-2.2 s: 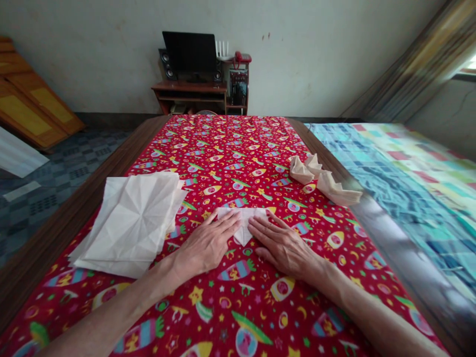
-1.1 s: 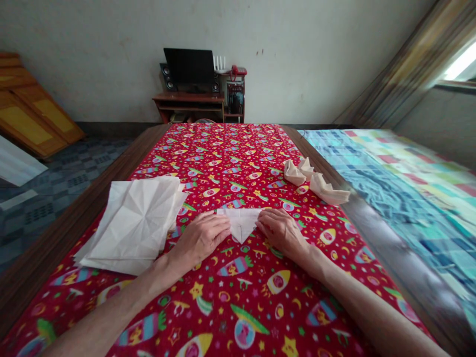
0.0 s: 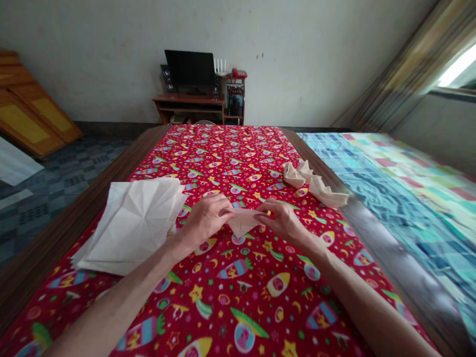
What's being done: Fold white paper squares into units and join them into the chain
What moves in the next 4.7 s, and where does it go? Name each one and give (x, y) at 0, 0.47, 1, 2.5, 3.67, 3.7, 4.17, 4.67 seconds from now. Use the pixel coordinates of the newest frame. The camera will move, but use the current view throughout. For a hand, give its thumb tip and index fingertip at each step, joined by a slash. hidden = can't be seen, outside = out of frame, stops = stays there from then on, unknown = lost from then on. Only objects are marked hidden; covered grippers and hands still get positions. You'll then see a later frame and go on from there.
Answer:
folded white paper: (241, 221) (243, 221) (242, 220) (242, 217) (240, 219) (239, 219) (237, 216) (232, 208)
left hand: (234, 213)/(229, 216) (228, 225)/(230, 229) (224, 222)/(222, 229) (247, 247)/(253, 227) (213, 232)/(222, 224) (213, 231)/(222, 222) (211, 226)/(221, 212) (232, 216)/(232, 204)
right hand: (257, 215)/(256, 216) (256, 229)/(256, 232) (261, 227)/(261, 232) (263, 224)/(262, 214) (258, 235)/(253, 231) (256, 233)/(252, 230) (250, 226)/(246, 223) (245, 220)/(242, 217)

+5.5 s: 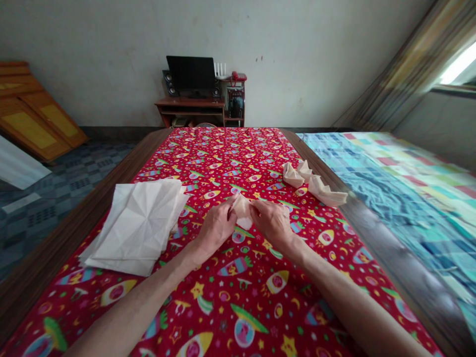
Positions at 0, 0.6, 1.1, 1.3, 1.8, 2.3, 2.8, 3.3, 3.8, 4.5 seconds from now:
folded white paper: (242, 211) (244, 221) stops
left hand: (232, 212)/(236, 210) (235, 218)/(246, 209) (236, 220)/(247, 210) (237, 220)/(247, 209) (237, 220)/(247, 210) (237, 227)/(243, 224) (238, 225)/(239, 223) (235, 217)/(232, 221) (235, 216)/(229, 218) (233, 215)/(230, 214)
right hand: (253, 207)/(255, 215) (255, 219)/(248, 214) (253, 221)/(248, 217) (253, 221)/(249, 217) (255, 221)/(250, 218) (255, 225)/(248, 218) (255, 226)/(248, 224) (252, 217)/(253, 222) (252, 215)/(258, 221) (251, 215)/(259, 220)

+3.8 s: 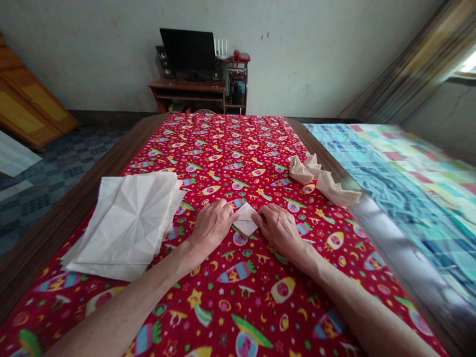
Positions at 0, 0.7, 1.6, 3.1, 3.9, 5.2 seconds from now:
folded white paper: (246, 219) (246, 219) (246, 214) (253, 211) (243, 221) (240, 216)
left hand: (236, 214)/(229, 216) (234, 213)/(231, 212) (245, 238)/(252, 219) (243, 208)/(240, 192) (230, 223)/(242, 213) (231, 228)/(233, 228)
right hand: (255, 215)/(261, 221) (254, 214)/(262, 219) (255, 237)/(239, 220) (263, 209)/(261, 218) (254, 221)/(255, 219) (253, 224)/(247, 223)

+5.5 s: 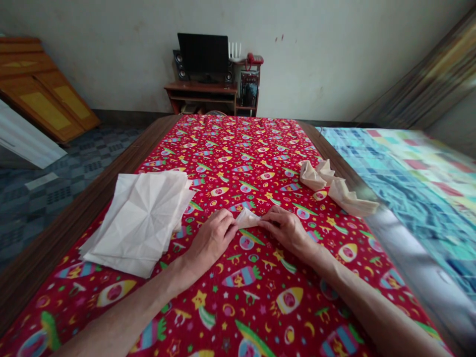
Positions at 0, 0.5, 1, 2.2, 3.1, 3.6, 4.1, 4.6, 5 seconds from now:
folded white paper: (247, 218) (248, 218) (246, 219) (248, 216) (243, 218) (243, 215) (248, 209) (252, 225) (257, 226)
left hand: (237, 225)/(237, 230) (237, 226)/(235, 227) (236, 221)/(235, 229) (247, 244)/(256, 223) (232, 226)/(239, 207) (236, 226)/(243, 209) (250, 215)/(253, 195) (244, 222)/(253, 208) (250, 232)/(255, 229)
right hand: (261, 223)/(261, 226) (260, 220)/(264, 225) (259, 217)/(264, 220) (265, 242)/(248, 223) (249, 225)/(250, 219) (251, 220)/(253, 222) (257, 219)/(257, 224) (262, 222)/(260, 226) (269, 231)/(260, 224)

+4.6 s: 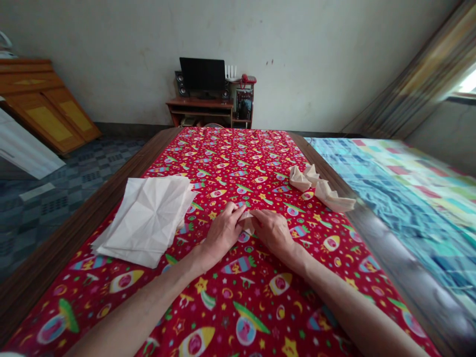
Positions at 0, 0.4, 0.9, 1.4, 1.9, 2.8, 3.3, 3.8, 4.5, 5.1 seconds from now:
left hand: (240, 219)/(248, 207) (245, 227)/(250, 225) (245, 226)/(246, 229) (244, 223)/(242, 228) (247, 220)/(239, 225) (246, 224)/(236, 224) (236, 213)/(239, 213) (247, 223)/(249, 222) (247, 227)/(247, 230) (246, 222)/(246, 227)
right hand: (256, 219)/(254, 223) (263, 226)/(254, 221) (260, 226)/(256, 226) (257, 223)/(259, 226) (256, 221)/(260, 226) (259, 220)/(262, 224) (253, 227)/(261, 241) (259, 226)/(254, 226) (263, 229)/(262, 234) (264, 226)/(266, 234)

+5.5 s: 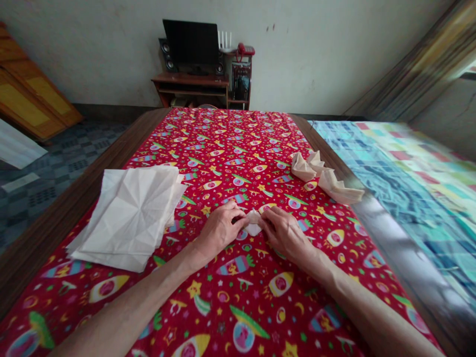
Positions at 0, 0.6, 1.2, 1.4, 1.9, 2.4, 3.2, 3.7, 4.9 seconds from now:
folded white paper: (254, 223) (253, 223) (253, 222) (253, 222) (251, 220) (252, 221) (254, 211) (252, 212) hidden
left hand: (248, 220)/(247, 222) (253, 217)/(241, 221) (248, 217)/(238, 219) (248, 217)/(238, 219) (243, 209)/(242, 213) (248, 213)/(247, 217) (237, 205)/(237, 208) (230, 207)/(229, 211) (251, 232)/(258, 214)
right hand: (262, 220)/(265, 229) (257, 218)/(266, 225) (256, 219)/(267, 223) (255, 218)/(267, 223) (262, 222)/(265, 227) (263, 222)/(263, 214) (275, 208)/(273, 211) (275, 208)/(275, 213) (250, 239)/(247, 212)

